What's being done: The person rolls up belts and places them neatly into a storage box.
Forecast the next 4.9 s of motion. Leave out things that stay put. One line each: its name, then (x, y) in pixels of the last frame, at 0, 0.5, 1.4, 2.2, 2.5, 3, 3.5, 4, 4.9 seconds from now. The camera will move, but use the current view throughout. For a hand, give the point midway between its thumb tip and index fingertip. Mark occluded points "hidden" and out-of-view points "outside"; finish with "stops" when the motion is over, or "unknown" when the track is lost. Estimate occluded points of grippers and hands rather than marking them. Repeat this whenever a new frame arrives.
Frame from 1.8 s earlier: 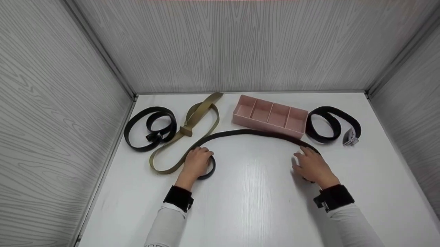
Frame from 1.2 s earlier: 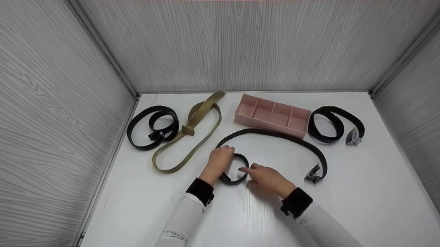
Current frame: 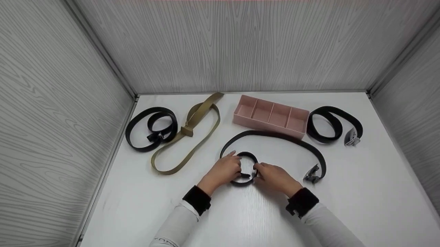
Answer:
left hand: (235, 170) (241, 169) (240, 168) (244, 167) (244, 170) (238, 174) (233, 175) (222, 170) (221, 166)
right hand: (253, 171) (252, 169) (250, 169) (248, 162) (246, 166) (248, 171) (253, 167) (323, 152) unknown

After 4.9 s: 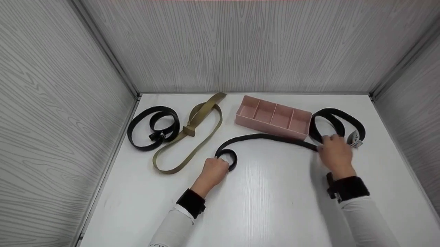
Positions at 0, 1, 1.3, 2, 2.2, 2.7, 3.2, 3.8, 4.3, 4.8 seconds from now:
dark belt with metal buckle: (256, 136) (250, 137) (248, 140) (245, 146) (244, 150) (243, 150) (244, 157) (246, 160) (249, 160) (250, 161)
left hand: (223, 166) (223, 154) (222, 157) (229, 159) (230, 159) (232, 158) (235, 157) (236, 159) stops

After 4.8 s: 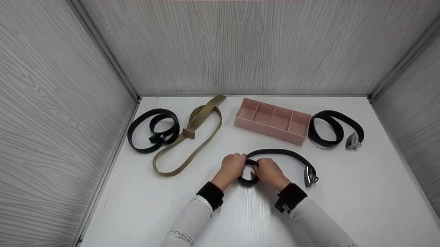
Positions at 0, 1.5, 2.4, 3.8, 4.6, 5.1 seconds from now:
right hand: (253, 165) (252, 162) (256, 166) (288, 157) (251, 165) (252, 163)

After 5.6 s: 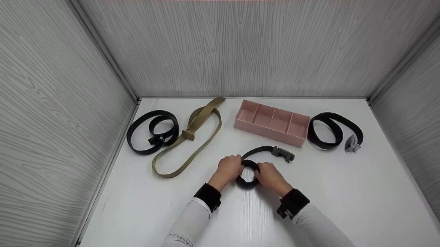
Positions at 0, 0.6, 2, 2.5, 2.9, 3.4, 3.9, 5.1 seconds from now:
dark belt with metal buckle: (249, 166) (250, 168) (253, 170) (252, 172) (253, 173) (255, 167) (254, 168) (246, 139)
left hand: (238, 161) (240, 160) (243, 161) (243, 163) (244, 165) (251, 156) (250, 155) (241, 131)
right hand: (254, 169) (254, 168) (259, 169) (257, 167) (258, 169) (259, 159) (258, 160) (281, 144)

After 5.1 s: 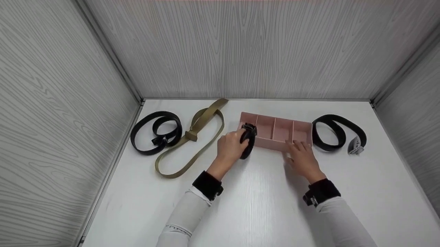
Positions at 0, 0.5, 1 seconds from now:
dark belt with metal buckle: (248, 140) (248, 122) (248, 123)
left hand: (244, 132) (244, 114) (244, 116)

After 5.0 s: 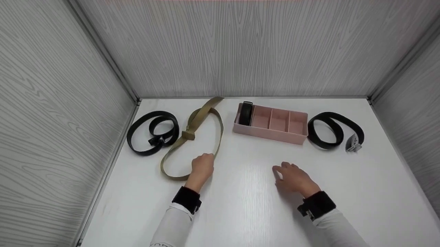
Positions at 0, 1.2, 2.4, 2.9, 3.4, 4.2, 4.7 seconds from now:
tan canvas belt: (196, 139) (241, 153) (263, 153) (268, 153) (276, 157) (276, 158) (279, 157)
left hand: (207, 160) (227, 168) (228, 149) (213, 148) (230, 163) (220, 158) (233, 160)
right hand: (273, 171) (286, 158) (300, 184) (319, 174) (284, 177) (267, 177) (255, 176)

